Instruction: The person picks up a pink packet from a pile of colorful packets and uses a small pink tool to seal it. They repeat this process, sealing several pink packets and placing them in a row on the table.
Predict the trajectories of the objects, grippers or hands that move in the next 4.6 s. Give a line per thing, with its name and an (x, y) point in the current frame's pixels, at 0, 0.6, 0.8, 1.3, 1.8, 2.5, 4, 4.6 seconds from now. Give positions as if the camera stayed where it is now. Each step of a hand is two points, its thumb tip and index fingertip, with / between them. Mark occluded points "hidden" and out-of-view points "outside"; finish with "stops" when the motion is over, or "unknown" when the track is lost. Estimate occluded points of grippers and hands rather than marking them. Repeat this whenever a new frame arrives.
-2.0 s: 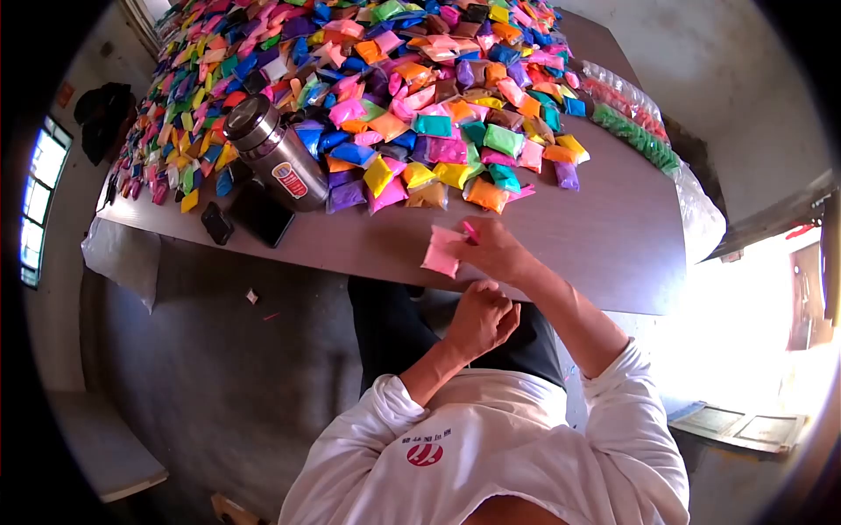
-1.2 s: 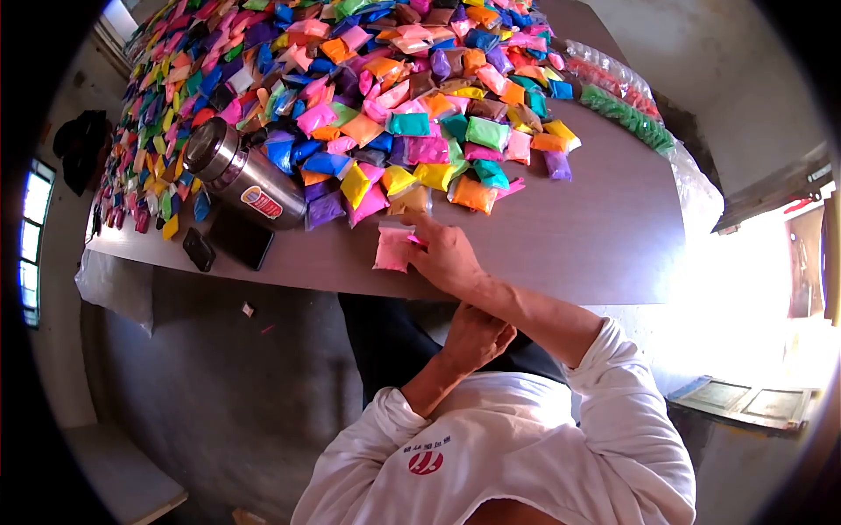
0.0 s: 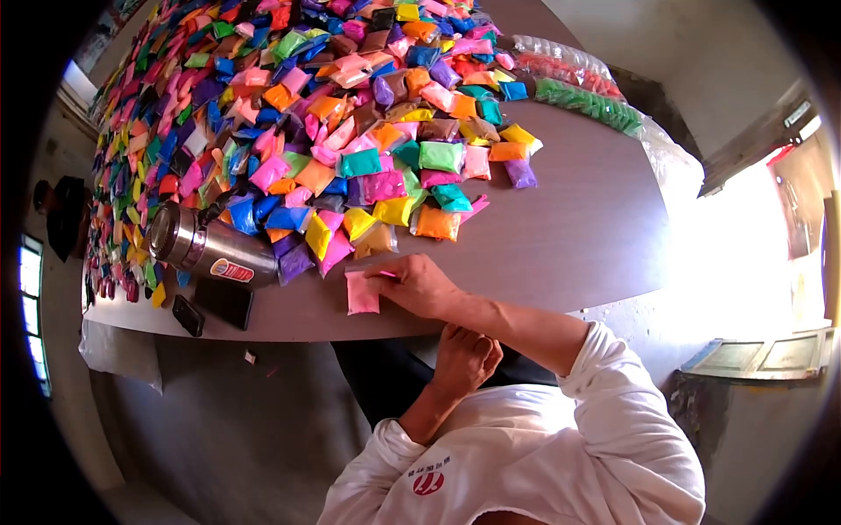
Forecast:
light pink packet: hidden hidden hidden hidden (462, 258) (479, 327) (474, 320) (476, 320)
small pink stick tool: (386, 274) (432, 130) (425, 123) (417, 120) (516, 248) (530, 291) hidden (491, 305)
left hand: (497, 341)/(494, 339) (492, 333)/(480, 352) (474, 321)/(460, 341) (462, 306)/(464, 327) (440, 298)/(457, 316) (465, 328)/(476, 338) (471, 332)/(481, 350) (476, 329)/(483, 348)
right hand: (375, 282)/(372, 279) (434, 130)/(439, 130) (420, 128)/(431, 126) (412, 125)/(426, 118) (492, 255)/(479, 235) (527, 303)/(515, 304) (502, 327)/(504, 329) (506, 312)/(508, 306)

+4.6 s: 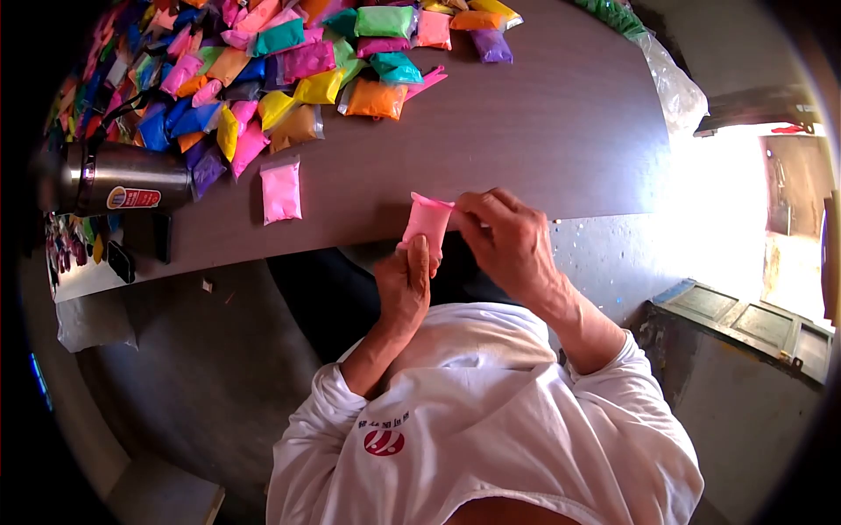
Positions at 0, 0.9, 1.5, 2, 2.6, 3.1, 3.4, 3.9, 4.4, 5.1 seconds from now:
light pink packet: (426, 224) (435, 227) (435, 225) (434, 221) (440, 225) (442, 227) (444, 228) (450, 219) (432, 223) (432, 220)
small pink stick tool: (444, 205) (458, 176) (453, 205) (450, 202) (463, 197) (474, 199) (483, 207) (490, 190) (467, 197) (451, 211)
left hand: (425, 237)/(436, 262) (433, 238)/(432, 258) (437, 237)/(434, 263) (437, 237)/(435, 262) (444, 243)/(436, 255) (446, 243)/(441, 247) (451, 244)/(444, 246) (429, 246)/(442, 269) (411, 230)/(442, 258) (432, 230)/(447, 258)
right hand: (465, 215)/(467, 207) (475, 181)/(476, 174) (469, 209)/(465, 201) (471, 210)/(470, 209) (483, 208)/(482, 206) (494, 204)/(495, 204) (466, 215)/(489, 206) (469, 204)/(455, 211) (457, 207)/(446, 230) (476, 230)/(475, 222)

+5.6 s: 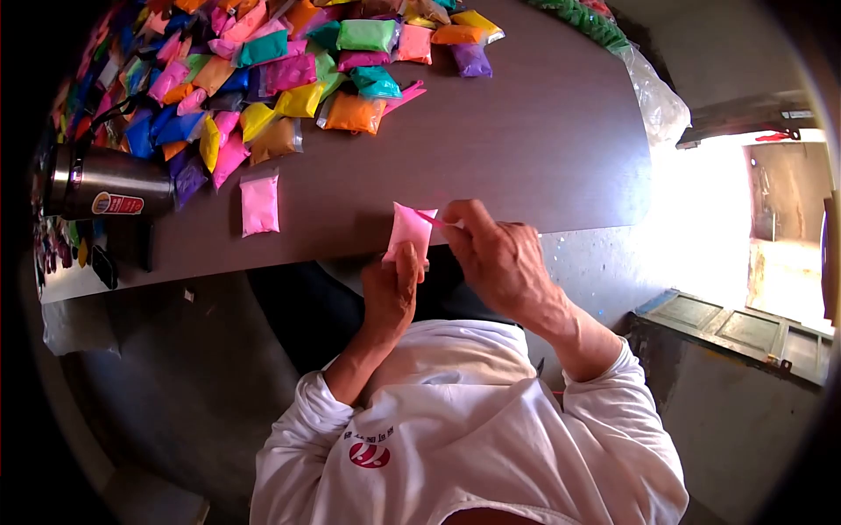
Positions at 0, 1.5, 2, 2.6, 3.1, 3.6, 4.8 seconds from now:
small pink stick tool: (431, 219) (419, 211) (422, 219) (413, 223) (436, 208) (420, 225) (444, 204)
left hand: (411, 247)/(420, 274) (416, 242)/(427, 272) (415, 250)/(425, 276) (412, 250)/(422, 275) (419, 252)/(413, 260) (424, 256)/(420, 252) (389, 252)/(421, 262)
right hand: (460, 223)/(470, 222) (436, 215)/(440, 215) (446, 224)/(443, 219) (434, 227)/(436, 221) (460, 215)/(458, 213) (443, 226)/(443, 226) (442, 220)/(435, 223)

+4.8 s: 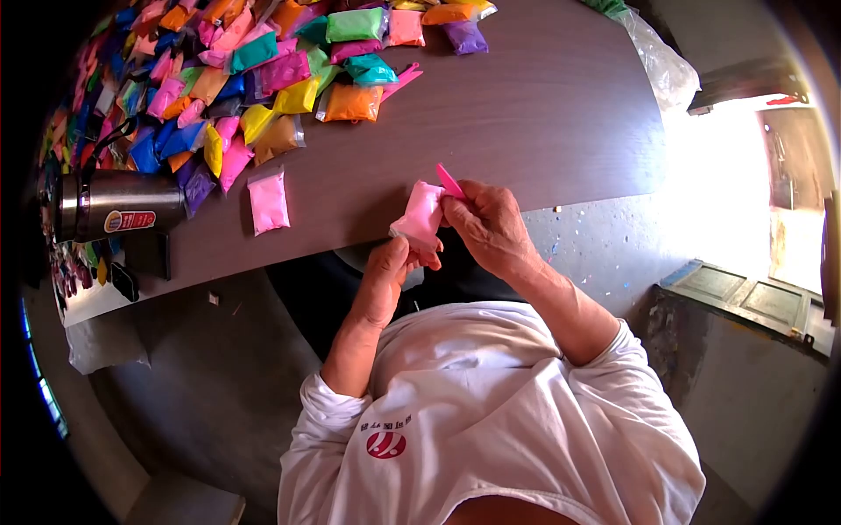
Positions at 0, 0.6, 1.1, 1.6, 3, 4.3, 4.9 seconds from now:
small pink stick tool: (451, 184) (461, 192) (443, 204) (438, 200) (421, 197) (421, 197) (437, 195)
left hand: (398, 236)/(433, 243) (423, 229)/(437, 253) (445, 221)/(456, 247) (442, 224)/(451, 255) (407, 227)/(414, 272) (439, 229)/(445, 255) (445, 229)/(442, 251)
right hand: (449, 199)/(443, 204) (482, 202)/(486, 195) (463, 212)/(470, 213) (461, 201)/(462, 193) (443, 192)/(443, 188) (452, 205)/(454, 202) (457, 203)/(457, 196)

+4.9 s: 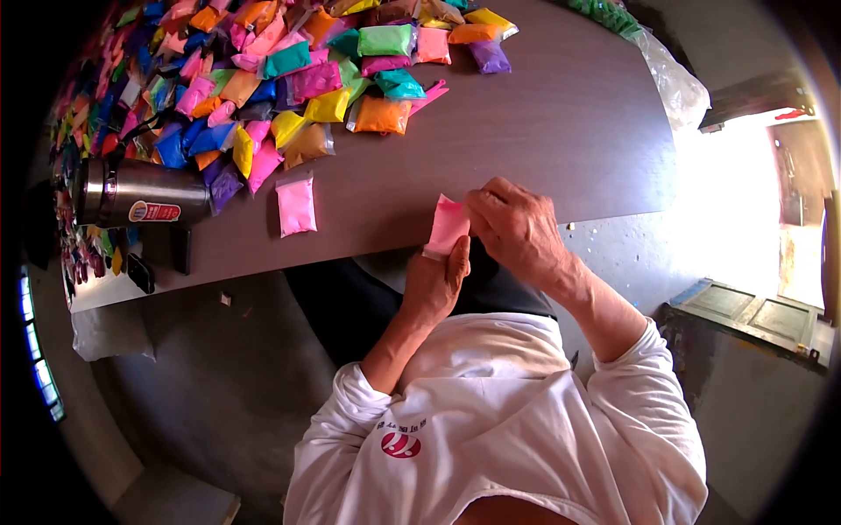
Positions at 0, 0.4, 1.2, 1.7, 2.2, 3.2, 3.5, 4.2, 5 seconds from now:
light pink packet: (447, 227) (444, 229) (443, 224) (437, 226) (423, 194) (329, 194) stops
light pink packet: hidden hidden hidden hidden hidden (281, 13) (281, 13) (301, 23) (434, 215)
small pink stick tool: (461, 207) (449, 221) (482, 173) (452, 210) (439, 184) (339, 136) (321, 22) outside (496, 217)
left hand: (466, 240)/(463, 261) (467, 240)/(466, 260) (454, 239)/(453, 269) (445, 239)/(448, 268) (404, 236)/(406, 284) (403, 251)/(409, 279) (402, 245)/(400, 279) (406, 248)/(405, 271) (421, 237)/(458, 263)
right hand: (480, 215)/(481, 209) (474, 231)/(471, 222) (499, 177)/(501, 174) (448, 227)/(440, 198) (420, 196)/(447, 195) (332, 149)/(358, 150) (311, 25)/(325, 28) (323, 17)/(337, 15) (467, 228)/(471, 233)

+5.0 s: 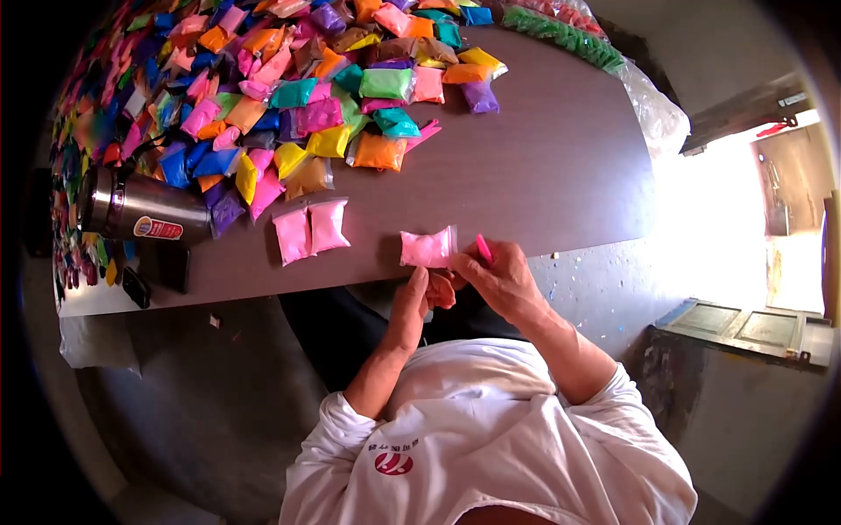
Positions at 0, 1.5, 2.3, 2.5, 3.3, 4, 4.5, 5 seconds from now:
light pink packet: (427, 248) (425, 247) (425, 260) (430, 269) (447, 267) (455, 264) (458, 260) (467, 266)
small pink stick tool: (484, 249) (433, 250) (443, 238) (453, 245) (473, 249) (487, 256) (490, 256) (500, 252)
left hand: (414, 268)/(448, 292) (427, 261)/(442, 304) (435, 272)/(445, 292) (440, 283)/(450, 291) (452, 287)/(459, 306) (450, 282)/(457, 310) (456, 281)/(464, 308) (465, 288)/(469, 313)
right hand: (457, 260)/(460, 265) (452, 248)/(455, 243) (434, 254)/(440, 247) (434, 260)/(436, 264) (441, 260)/(439, 262) (459, 260)/(454, 275) (461, 262)/(457, 278) (469, 257)/(462, 262)

